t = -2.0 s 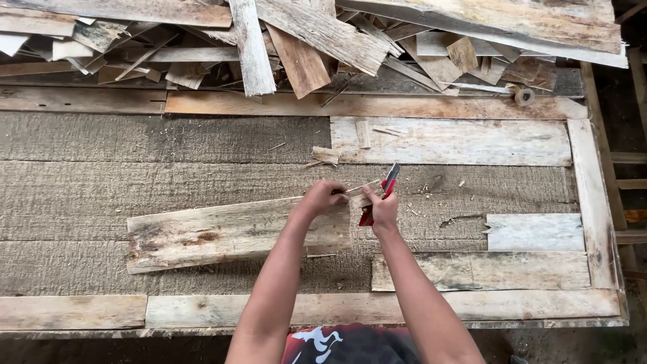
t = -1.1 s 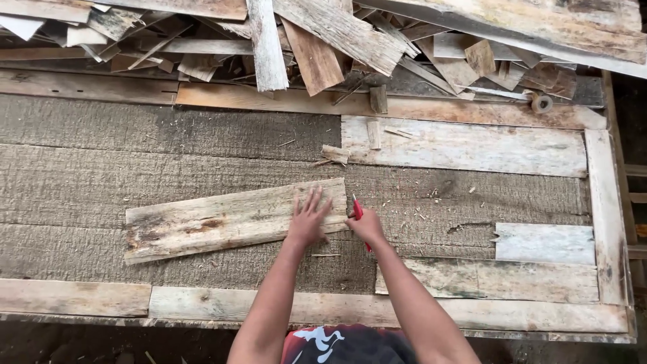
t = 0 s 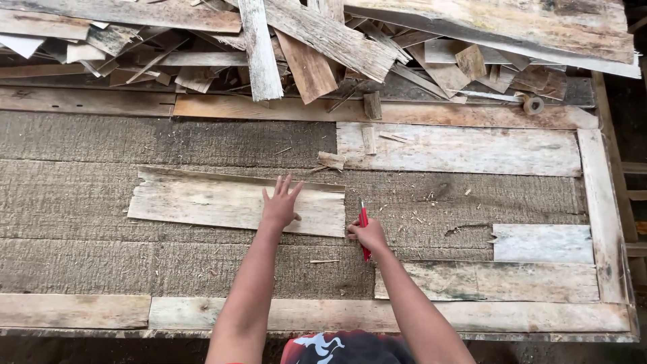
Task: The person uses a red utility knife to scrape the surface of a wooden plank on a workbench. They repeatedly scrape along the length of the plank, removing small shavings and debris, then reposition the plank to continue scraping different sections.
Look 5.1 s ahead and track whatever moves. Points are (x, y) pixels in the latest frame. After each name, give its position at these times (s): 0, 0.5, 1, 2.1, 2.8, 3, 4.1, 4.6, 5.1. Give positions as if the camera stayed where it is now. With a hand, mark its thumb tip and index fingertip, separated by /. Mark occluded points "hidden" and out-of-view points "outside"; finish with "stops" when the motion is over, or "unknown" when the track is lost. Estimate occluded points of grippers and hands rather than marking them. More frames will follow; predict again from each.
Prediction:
red utility knife: (364, 226) (354, 225) (349, 212) (349, 205) (335, 195) (334, 194) (341, 223) (335, 206) (337, 207)
long thin wooden plank with brown knots: (238, 203) (236, 203) (230, 226) (225, 227) stops
left hand: (301, 219)/(303, 184) (301, 212)/(303, 184) (271, 197)/(279, 183) (320, 198)/(322, 178) (323, 197)/(322, 176) stops
right hand: (348, 229)/(352, 226) (339, 228)/(342, 227) (334, 218)/(338, 215) (340, 203)/(344, 206) (326, 201)/(335, 203) (323, 200)/(334, 202) (338, 217)/(338, 220) (330, 212)/(335, 216) (329, 216)/(334, 219)

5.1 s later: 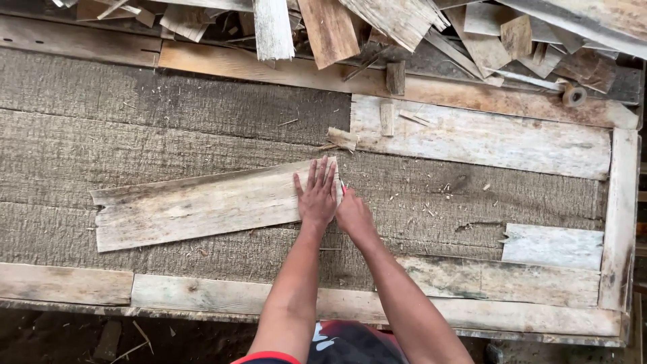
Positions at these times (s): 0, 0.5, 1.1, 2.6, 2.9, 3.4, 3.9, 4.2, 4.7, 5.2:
red utility knife: (347, 195) (347, 201) (351, 217) (365, 222) (363, 223) (349, 201) (347, 199) (346, 195) (349, 218) (350, 205)
left hand: (335, 182)/(336, 161) (335, 182)/(336, 161) (337, 184)/(335, 163) (347, 220)/(340, 185) (347, 215)/(340, 185) (344, 214)/(334, 177) (338, 217)/(335, 179) stops
right hand: (338, 205)/(342, 208) (340, 210)/(344, 211) (350, 230)/(349, 227) (358, 218)/(356, 220) (357, 217)/(354, 219) (343, 207)/(346, 211) (342, 205)/(348, 206) (341, 206)/(345, 206) (345, 231)/(348, 228) (344, 210)/(348, 208)

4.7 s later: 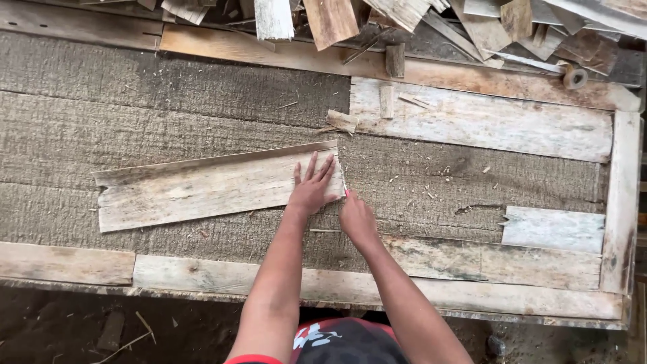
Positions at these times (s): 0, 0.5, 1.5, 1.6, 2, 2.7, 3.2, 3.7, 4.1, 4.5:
red utility knife: (348, 198) (349, 185) (350, 180) (348, 179) (350, 195) (359, 202) (349, 185) (351, 207) (357, 194) (349, 187)
right hand: (344, 211)/(348, 209) (343, 190)/(347, 189) (346, 185)/(347, 189) (343, 183)/(346, 187) (349, 206)/(349, 208) (353, 207)/(352, 208) (341, 195)/(347, 198) (351, 212)/(349, 215) (354, 202)/(353, 203) (346, 194)/(347, 197)

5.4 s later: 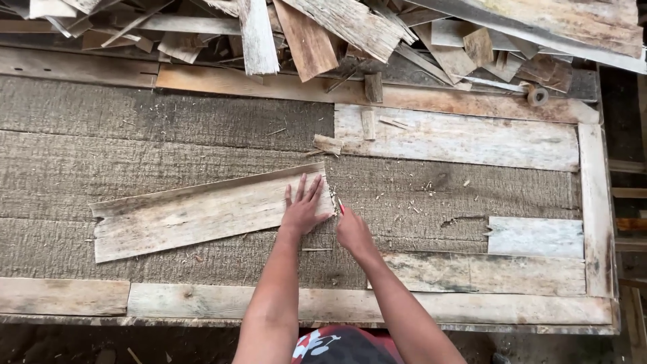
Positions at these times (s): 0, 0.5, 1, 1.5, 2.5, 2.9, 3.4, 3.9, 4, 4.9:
red utility knife: (343, 214) (338, 220) (337, 212) (340, 231) (357, 207) (364, 202) (364, 207) (342, 187) (350, 191) (326, 170)
long thin wooden plank with brown knots: (212, 212) (212, 212) (212, 212) (212, 212) (213, 210) (212, 193) (223, 182) (211, 188) (210, 188) (201, 182)
left hand: (331, 215)/(324, 181) (331, 213)/(324, 181) (331, 213)/(323, 182) (331, 214)/(323, 180) (328, 215)/(325, 203) (327, 186)/(326, 188) (314, 206)/(319, 176) (299, 198)/(298, 178) (298, 196)/(297, 180) (313, 185)/(318, 163)
right hand: (341, 217)/(341, 220) (337, 227)/(338, 230) (335, 218)/(335, 222) (338, 237)/(338, 244) (345, 205)/(348, 205) (350, 198)/(353, 195) (355, 203)/(354, 200) (333, 183)/(332, 181) (344, 184)/(341, 187) (321, 178)/(323, 180)

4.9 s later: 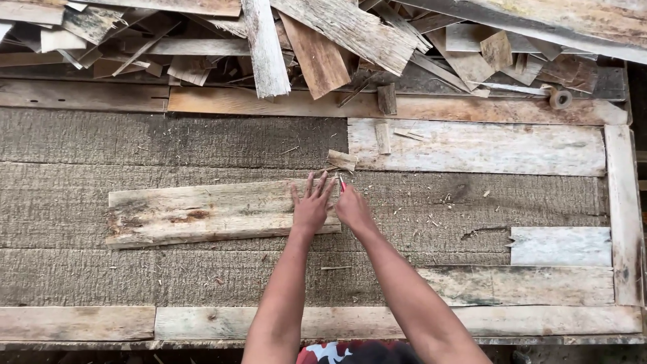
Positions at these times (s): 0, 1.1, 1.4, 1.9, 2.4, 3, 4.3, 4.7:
red utility knife: (345, 191) (344, 194) (343, 209) (341, 193) (353, 221) (344, 225) (354, 257) (381, 248)
left hand: (331, 205)/(336, 182) (330, 200)/(332, 177) (330, 199)/(333, 177) (329, 199)/(333, 177) (329, 199)/(333, 177) (334, 204)/(334, 177) (333, 207)/(333, 175) (316, 212)/(318, 194)
right hand: (341, 200)/(342, 201) (339, 204)/(342, 204) (339, 219)/(340, 220) (336, 205)/(339, 203) (347, 216)/(348, 220) (343, 236)/(342, 233) (345, 262)/(348, 263) (376, 240)/(371, 243)

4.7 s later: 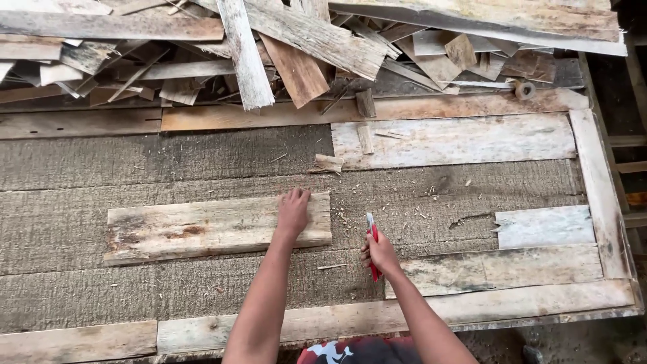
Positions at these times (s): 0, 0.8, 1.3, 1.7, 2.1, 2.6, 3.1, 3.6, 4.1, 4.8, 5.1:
red utility knife: (373, 244) (376, 203) (377, 141) (391, 128) (392, 117) (380, 114) (371, 109) (367, 135) (370, 194) (406, 244) (466, 234)
long thin wooden plank with brown knots: (218, 227) (217, 238) (219, 236) (219, 236) (219, 236) (219, 236) (219, 236) (219, 236) (218, 237) (274, 238) (342, 238)
small grey-brown wood offcut: (365, 104) (365, 104) (365, 104) (365, 104) (365, 104) (362, 103) (352, 104) (343, 140) hidden hidden hidden
small pale rectangular wood offcut: (365, 140) (365, 140) (366, 137) (378, 127) (378, 99) (366, 96) (354, 95) (346, 131) hidden hidden hidden
small curled wood offcut: (328, 163) (328, 163) (328, 163) (334, 165) (329, 149) (327, 152) (320, 148) (340, 154) hidden hidden hidden
left hand: (309, 216)/(309, 198) (306, 234)/(308, 217) (323, 175)/(330, 156) (328, 173)/(330, 165) (329, 153)/(330, 150) (327, 158)/(325, 155) (321, 155)/(319, 151) (337, 164)/(335, 153) (300, 240)/(300, 214) (360, 216)/(367, 210) (433, 237)/(438, 237)
right hand: (367, 236)/(363, 240) (364, 204)/(363, 210) (363, 154)/(371, 146) (385, 143)/(387, 134) (378, 115)/(383, 118) (368, 113)/(371, 116) (350, 112)/(361, 115) (348, 146)/(355, 146) (351, 202)/(355, 198) (410, 216)/(382, 229) (452, 225)/(451, 229)

